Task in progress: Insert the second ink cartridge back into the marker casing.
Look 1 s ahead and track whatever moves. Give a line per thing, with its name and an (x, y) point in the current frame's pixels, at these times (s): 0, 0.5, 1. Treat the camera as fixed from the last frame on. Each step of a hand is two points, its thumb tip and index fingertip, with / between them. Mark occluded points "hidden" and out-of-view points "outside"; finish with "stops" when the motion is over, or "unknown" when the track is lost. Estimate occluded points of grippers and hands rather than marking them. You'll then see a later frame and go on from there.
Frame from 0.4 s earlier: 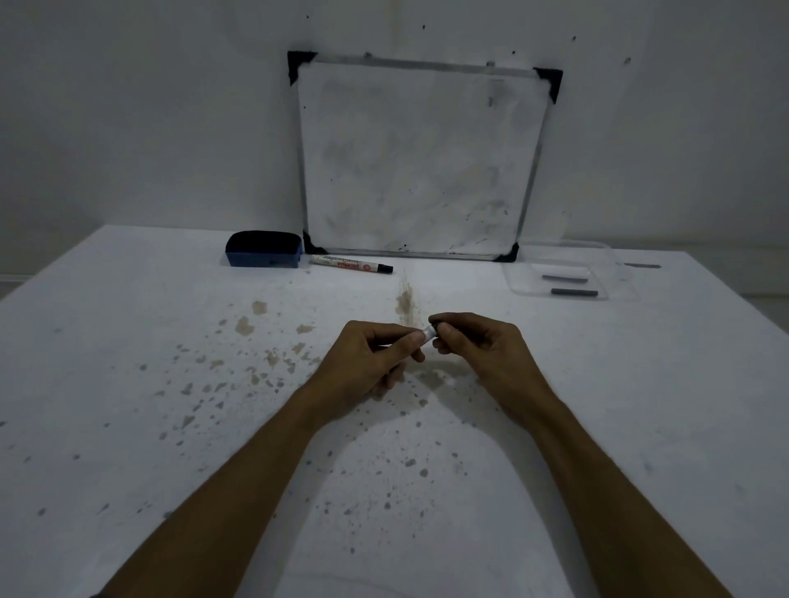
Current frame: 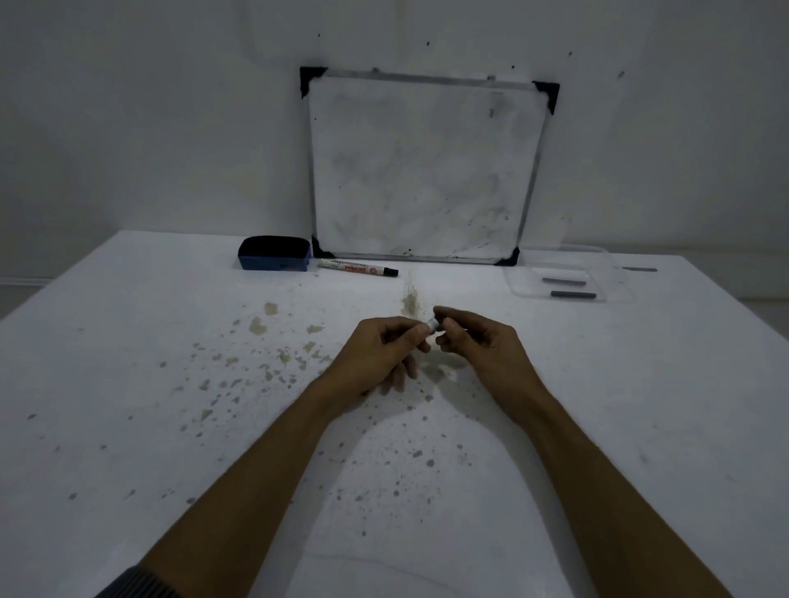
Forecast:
white marker with black cap: (422, 333) (373, 298) (344, 275)
left hand: (425, 324)/(431, 338) (362, 286)/(381, 292) (309, 317)/(295, 298)
right hand: (448, 323)/(441, 306) (383, 320)/(392, 305) (354, 277)/(356, 269)

